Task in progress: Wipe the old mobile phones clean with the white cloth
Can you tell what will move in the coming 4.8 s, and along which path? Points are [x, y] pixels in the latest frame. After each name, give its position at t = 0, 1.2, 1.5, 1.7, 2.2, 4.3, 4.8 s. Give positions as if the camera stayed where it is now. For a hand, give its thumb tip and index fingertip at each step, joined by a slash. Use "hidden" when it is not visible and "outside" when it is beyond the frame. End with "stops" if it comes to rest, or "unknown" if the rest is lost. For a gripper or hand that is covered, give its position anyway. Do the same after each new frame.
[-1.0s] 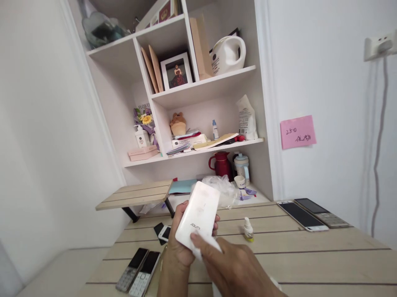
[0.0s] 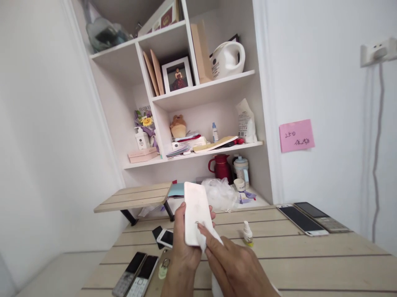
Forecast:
white Honor smartphone: [198, 214] [193, 217] [200, 220] [202, 222] [211, 236] [213, 218] [194, 212]
white cloth: [212, 245] [209, 248] [207, 253] [226, 262] [231, 259] [209, 241] [193, 265]
left hand: [187, 204]/[205, 203] [184, 207]/[205, 206] [191, 207]/[213, 210] [193, 208]/[209, 209] [206, 221]/[213, 218] [204, 206]/[218, 207] [178, 201]/[190, 195]
right hand: [212, 255]/[198, 228] [218, 253]/[198, 231] [217, 256]/[197, 232] [222, 242]/[205, 217] [230, 234]/[213, 210] [218, 248]/[201, 230] [200, 281]/[186, 261]

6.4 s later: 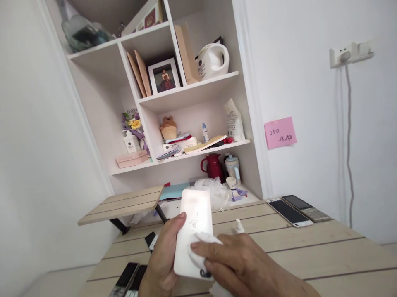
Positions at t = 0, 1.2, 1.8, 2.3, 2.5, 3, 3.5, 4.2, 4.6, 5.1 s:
white Honor smartphone: [194, 231] [197, 227] [200, 237] [221, 239] [218, 245] [221, 245] [218, 243] [211, 246] [213, 240] [207, 242]
white cloth: [209, 254] [208, 255] [226, 270] [228, 278] [232, 255] [244, 261] [242, 262] [241, 268] [225, 279] [234, 275]
left hand: [188, 216]/[198, 215] [191, 214]/[200, 208] [193, 216]/[203, 212] [219, 234]/[213, 210] [218, 233]/[224, 219] [215, 223]/[234, 223] [209, 219]/[231, 225] [203, 224]/[230, 250] [199, 218]/[213, 229] [198, 221]/[223, 240]
right hand: [213, 260]/[194, 250] [214, 255]/[196, 243] [218, 243]/[202, 223] [228, 226]/[217, 207] [233, 225]/[234, 195] [236, 214]/[225, 203] [234, 219]/[224, 214] [234, 222]/[221, 207] [220, 248]/[201, 232] [230, 230]/[213, 213]

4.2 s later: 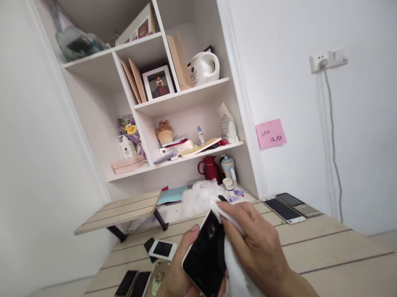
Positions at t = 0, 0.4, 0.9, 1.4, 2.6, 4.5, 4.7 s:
white Honor smartphone: [208, 247] [210, 241] [204, 243] [204, 252] [204, 237] [205, 251] [195, 247]
white cloth: [235, 266] [220, 277] [229, 272] [233, 269] [187, 268] [234, 265] [234, 265]
left hand: [200, 226]/[225, 250] [196, 221]/[210, 230] [195, 223]/[218, 240] [196, 230]/[220, 266] [190, 235]/[190, 222] [195, 243]/[208, 234] [184, 241]/[203, 243]
right hand: [229, 222]/[216, 209] [216, 248]/[198, 234] [225, 230]/[208, 215] [230, 220]/[216, 204] [195, 278]/[182, 262] [231, 218]/[221, 202] [230, 218]/[219, 205]

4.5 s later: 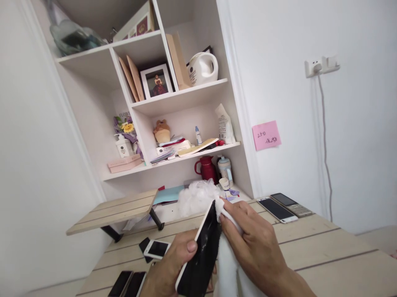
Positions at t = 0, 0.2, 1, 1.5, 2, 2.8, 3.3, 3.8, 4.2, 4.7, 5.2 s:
white Honor smartphone: [200, 251] [190, 247] [198, 250] [198, 267] outside [203, 296] outside [206, 295] outside stops
white cloth: [229, 264] [229, 263] [228, 267] [229, 276] outside outside outside outside outside outside outside
left hand: [190, 242]/[204, 234] [180, 241]/[199, 243] [193, 237]/[209, 250] [187, 251]/[212, 267] [183, 276]/outside [191, 273]/outside [196, 275]/outside [196, 274]/[210, 290] [201, 281]/outside [204, 282]/outside [206, 282]/outside
right hand: [226, 217]/[217, 201] [225, 218]/[216, 205] [225, 218]/[215, 202] [218, 229]/[209, 221] [213, 283]/[207, 255] [225, 277]/[213, 256] [225, 282]/[212, 264] outside/[201, 289] [230, 265]/[220, 248] [227, 273]/[216, 252] [228, 275]/[215, 254]

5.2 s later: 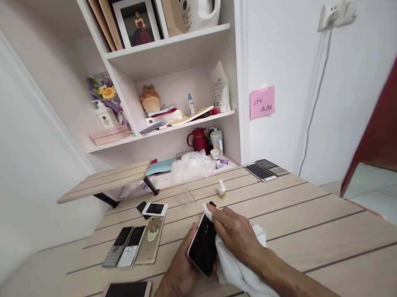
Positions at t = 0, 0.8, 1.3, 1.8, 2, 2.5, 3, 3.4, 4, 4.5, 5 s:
white Honor smartphone: [203, 242] [200, 233] [205, 234] [206, 239] [205, 239] [202, 234] [190, 225] [189, 225] [192, 228] [198, 235] [197, 231]
white cloth: [236, 264] [236, 260] [236, 264] [233, 272] [234, 277] [232, 278] [227, 272] [227, 270] [229, 265] [225, 254] [226, 247]
left hand: [199, 227]/[214, 236] [190, 223]/[200, 227] [193, 224]/[211, 232] [195, 224]/[216, 233] [194, 225]/[215, 238] [193, 225]/[208, 230] [184, 222]/[197, 223] [183, 221]/[198, 223] [186, 222]/[196, 222] [191, 225]/[200, 224] [192, 222]/[209, 228]
right hand: [217, 220]/[207, 206] [208, 252]/[191, 246] [207, 255]/[190, 245] [209, 242]/[196, 227] [208, 253]/[193, 241] [207, 254]/[193, 241] [207, 251]/[194, 236] [207, 255]/[192, 244] [211, 232]/[200, 222] [214, 226]/[203, 218] [211, 236]/[203, 236]

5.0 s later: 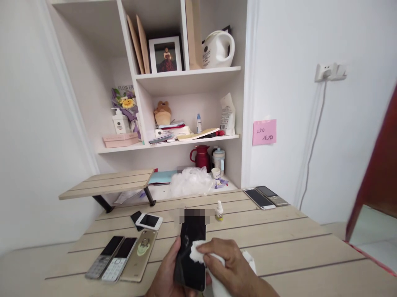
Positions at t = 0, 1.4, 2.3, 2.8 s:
white Honor smartphone: [192, 250] [194, 250] [201, 256] [204, 260]
left hand: [188, 239]/[204, 249] [184, 243]/[204, 259] [198, 267]/[211, 262] [207, 275]/[215, 252]
right hand: [207, 256]/[198, 255] [213, 233]/[211, 237] [216, 228]/[208, 228] [220, 233]/[208, 223]

